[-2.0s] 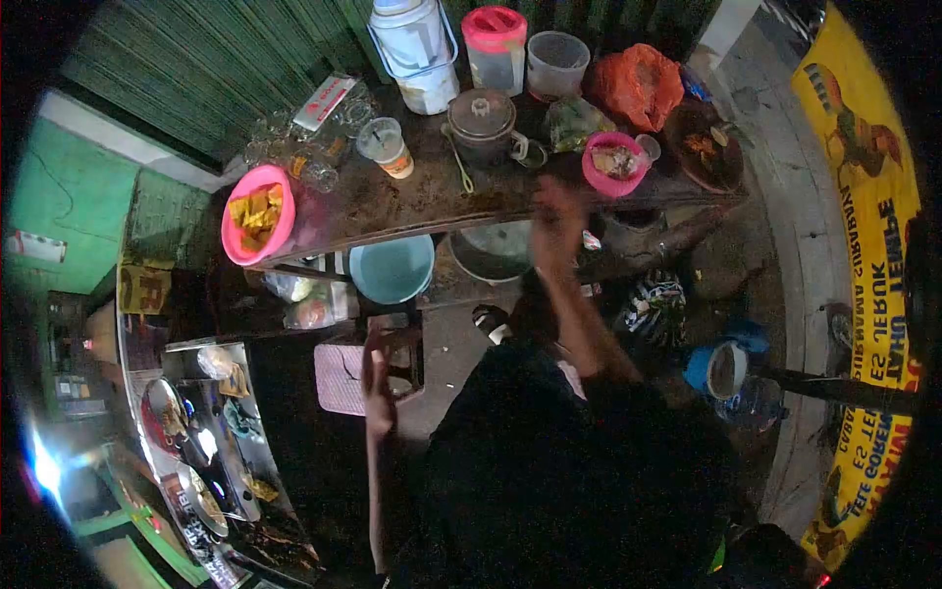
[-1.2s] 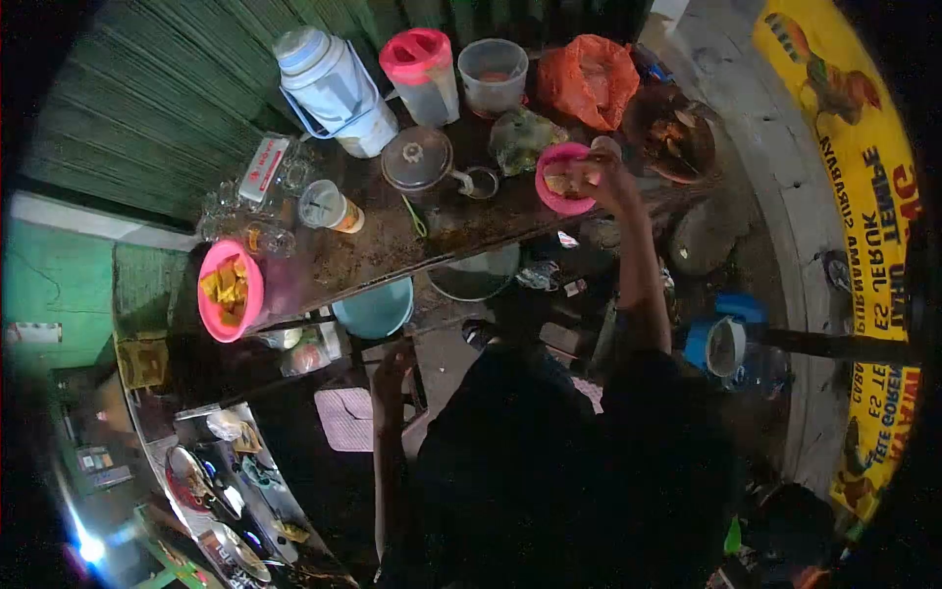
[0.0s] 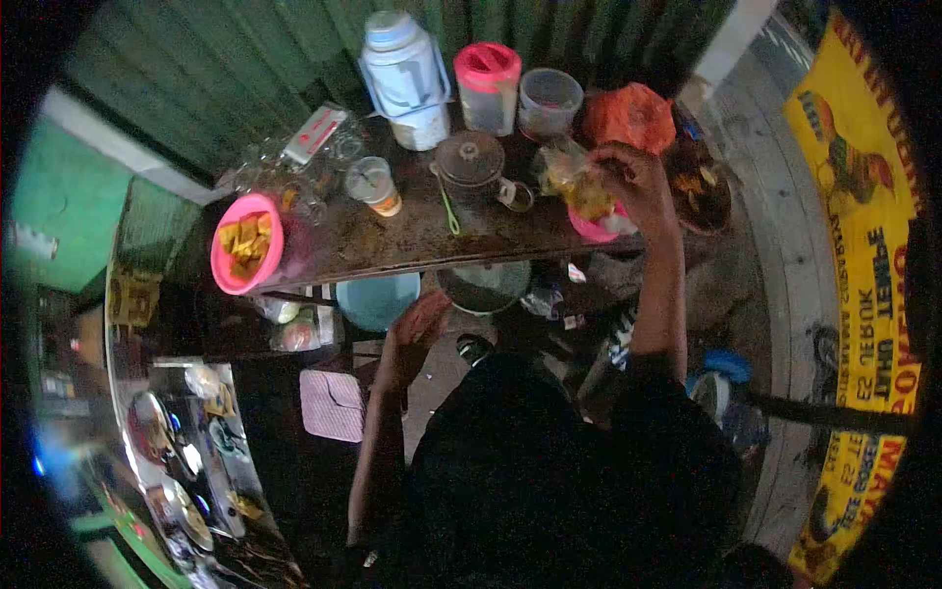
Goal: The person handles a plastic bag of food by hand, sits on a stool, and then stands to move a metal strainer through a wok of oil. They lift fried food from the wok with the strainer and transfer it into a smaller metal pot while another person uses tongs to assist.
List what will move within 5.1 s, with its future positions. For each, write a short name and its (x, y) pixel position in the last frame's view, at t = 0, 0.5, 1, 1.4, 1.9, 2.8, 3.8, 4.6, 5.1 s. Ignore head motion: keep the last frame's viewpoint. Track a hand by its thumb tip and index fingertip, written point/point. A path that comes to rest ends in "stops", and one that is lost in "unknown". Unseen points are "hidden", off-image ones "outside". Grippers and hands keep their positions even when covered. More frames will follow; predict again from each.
clear plastic bag of yellow food: (583, 188) (299, 424) (287, 575) outside outside outside outside outside outside
left hand: (441, 326)/(439, 295) (299, 463)/(265, 428) outside outside outside outside outside outside outside
right hand: (594, 170)/(592, 164) (256, 440)/(252, 432) outside outside outside outside outside outside outside

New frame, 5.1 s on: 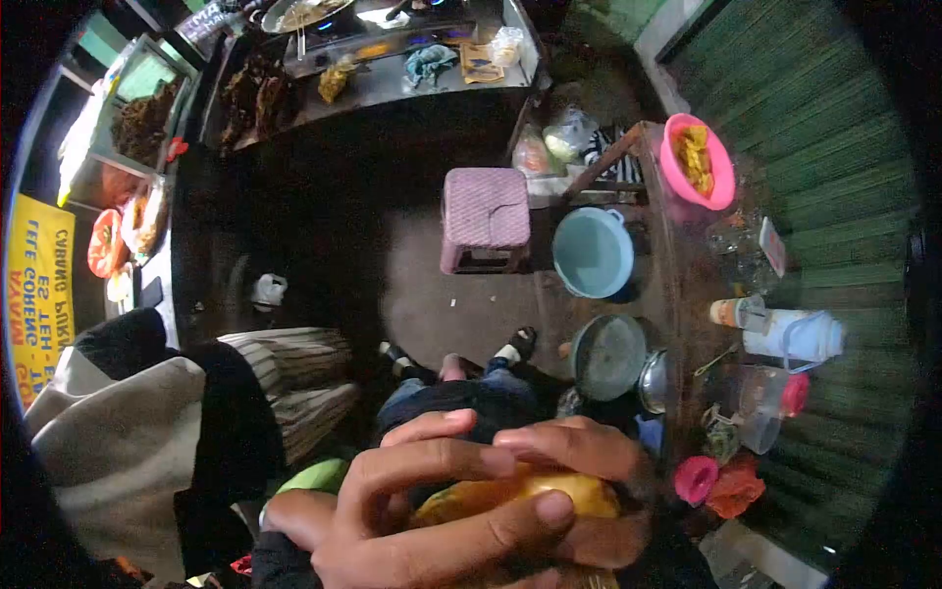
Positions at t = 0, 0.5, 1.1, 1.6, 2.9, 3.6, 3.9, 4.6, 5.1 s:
clear plastic bag of yellow food: (523, 504) (310, 419) (279, 378) (311, 420) (425, 485) outside outside outside (460, 487)
left hand: (549, 554)/(552, 495) (319, 435)/(291, 365) (259, 402)/(242, 341) (287, 426)/(263, 382) (395, 473)/(381, 432) unknown
right hand: (531, 551)/(533, 462) (329, 429)/(346, 356) (325, 387)/(315, 334) (352, 431)/(341, 365) (458, 507)/(459, 437) outside outside outside (533, 472)/(509, 440)

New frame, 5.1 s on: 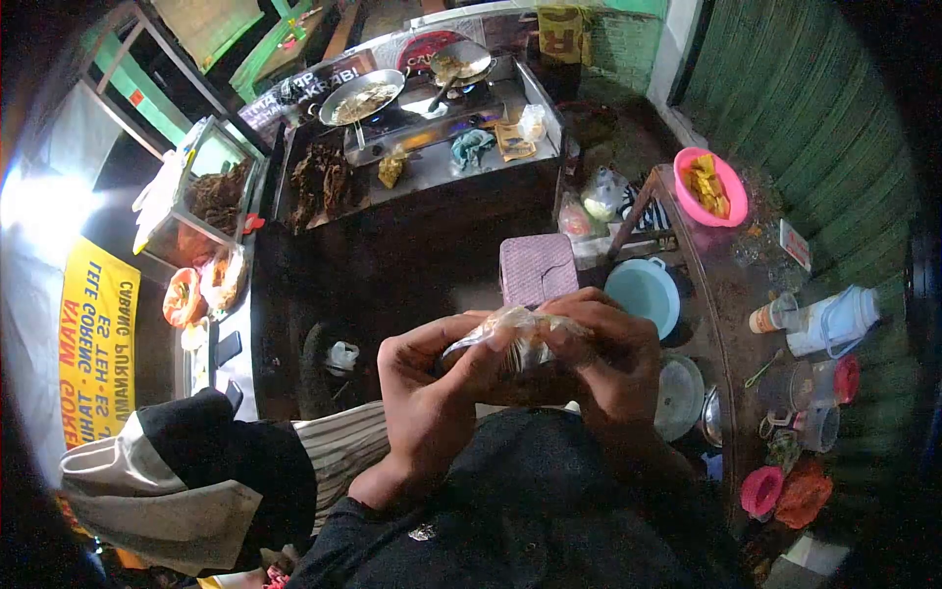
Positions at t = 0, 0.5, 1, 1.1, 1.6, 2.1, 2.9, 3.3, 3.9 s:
clear plastic bag of yellow food: (518, 348) (525, 346) (561, 361) (573, 359) (592, 343) (516, 346) (494, 396) (507, 413) (515, 420)
left hand: (502, 335)/(502, 326) (511, 343)/(505, 310) (535, 364)/(531, 332) (544, 368)/(549, 339) (530, 334)/(553, 351) (502, 363)/(506, 348) (488, 407)/(488, 398) (499, 420)/(498, 411) (507, 427)/(507, 420)
right hand: (560, 334)/(543, 316) (555, 332)/(542, 327) (594, 363)/(591, 353) (598, 363)/(594, 353) (605, 341)/(595, 326) (567, 413)/(580, 403) (578, 385)/(587, 377) (584, 385)/(590, 381) (572, 391)/(577, 382)

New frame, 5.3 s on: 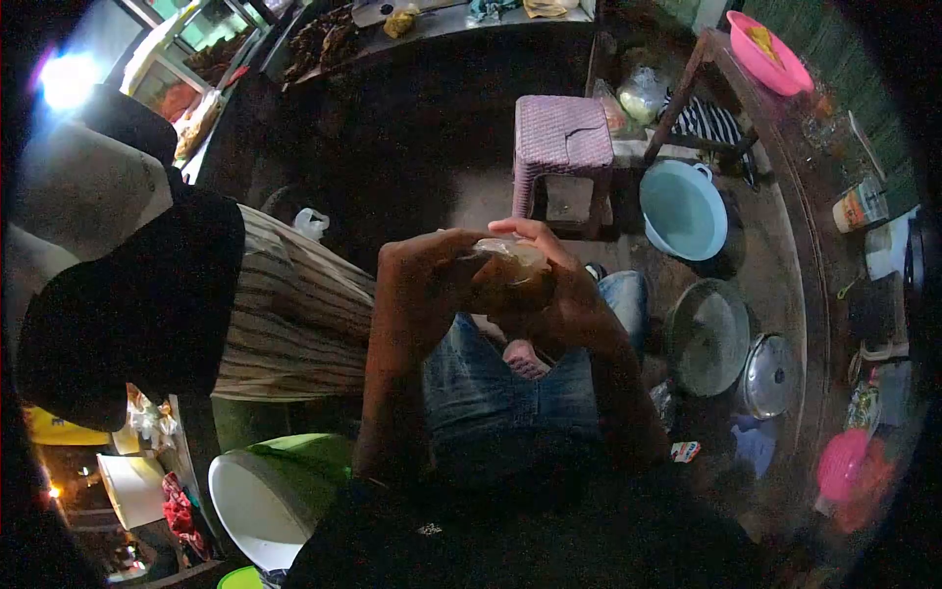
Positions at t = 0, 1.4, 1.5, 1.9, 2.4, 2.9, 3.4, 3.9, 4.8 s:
clear plastic bag of yellow food: (509, 272) (533, 282) (537, 280) (543, 272) (539, 270) (551, 289) (562, 314) (562, 383) (611, 444)
left hand: (482, 259)/(486, 236) (497, 269)/(509, 242) (499, 268)/(508, 241) (511, 263)/(509, 242) (510, 255)/(509, 245) (551, 292)/(541, 252) (598, 367)/(578, 256) (552, 397)/(531, 300) (523, 489)/(502, 490)
right hand: (498, 321)/(499, 228) (523, 309)/(530, 241) (527, 304)/(532, 242) (542, 286)/(536, 236) (523, 317)/(540, 234) (526, 317)/(558, 233) (544, 350)/(569, 255) (555, 402)/(555, 302) (566, 479)/(587, 404)

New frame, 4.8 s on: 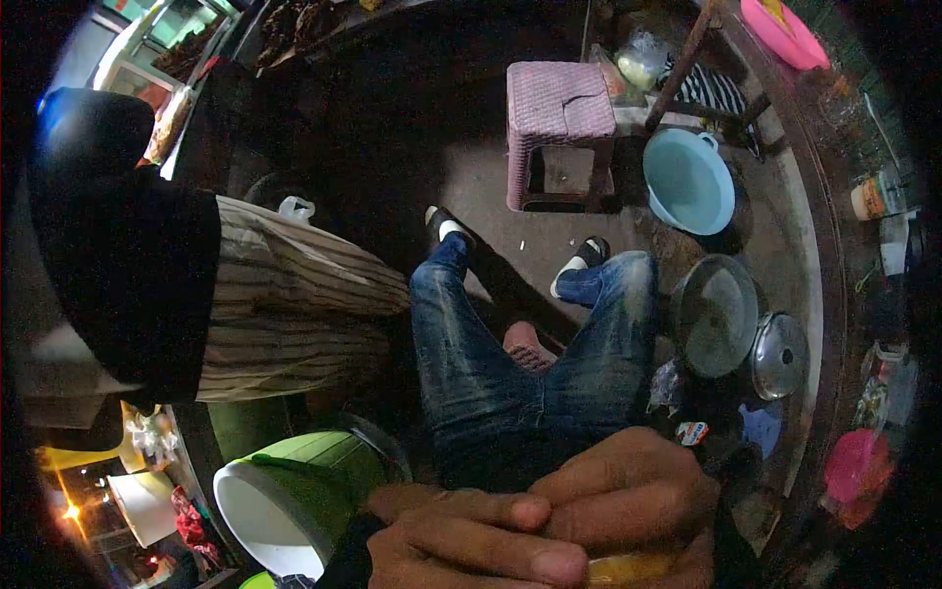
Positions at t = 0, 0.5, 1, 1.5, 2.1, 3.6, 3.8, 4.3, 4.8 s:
clear plastic bag of yellow food: (626, 570) (620, 553) (588, 538) (598, 493) (568, 464) hidden hidden (861, 466) (858, 467)
left hand: outside outside outside/(497, 588) (528, 567)/(518, 546) (526, 472)/(511, 422) (598, 205)/(595, 196) (456, 280)/(447, 270) (451, 290)/(442, 280) (457, 287)/(446, 281)
right hand: outside/(601, 566) (563, 559)/outside (535, 529)/(541, 480) (503, 491)/(540, 470) (532, 409)/(531, 364) unknown

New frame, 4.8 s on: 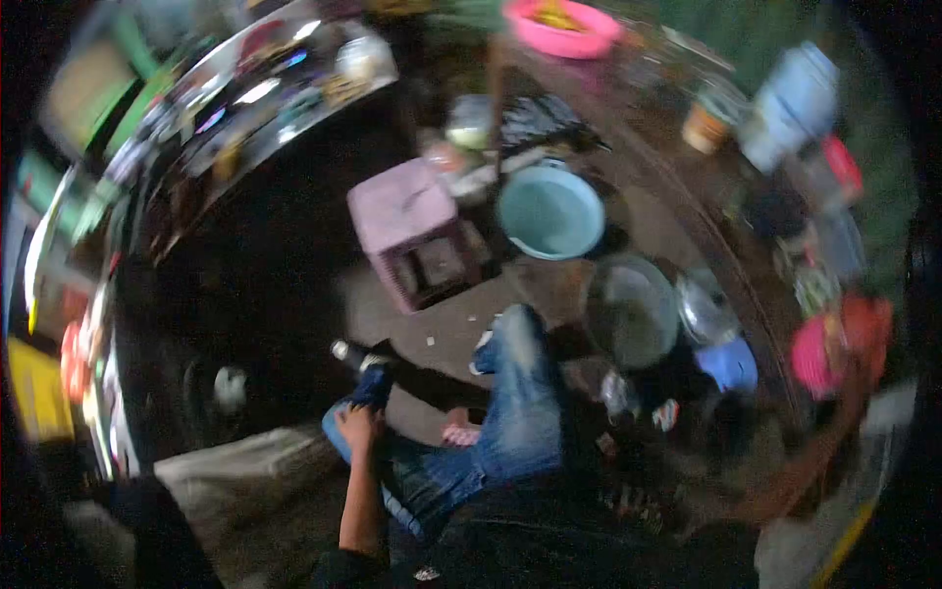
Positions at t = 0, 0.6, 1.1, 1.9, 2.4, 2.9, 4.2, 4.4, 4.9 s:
clear plastic bag of yellow food: (839, 342) (837, 344) (828, 362) hidden hidden hidden hidden hidden hidden
metal tongs with black handles: hidden hidden hidden hidden hidden hidden hidden (104, 170) (259, 20)
left hand: (379, 411)/(369, 410) (376, 414)/(367, 412) (346, 414)/(312, 414) (339, 393)/(322, 407) (342, 395)/(325, 412) (257, 416)/(280, 419) (189, 342)/(193, 348) (178, 303)/(187, 311) (222, 104)/(228, 110)
right hand: (850, 366)/(854, 361) (853, 350)/(858, 345) (577, 300)/(581, 281) (470, 319)/(482, 305) (444, 331)/(454, 320) (172, 243)/(176, 242) (123, 211)/(130, 199) (110, 182)/(120, 166) (246, 43)/(263, 38)

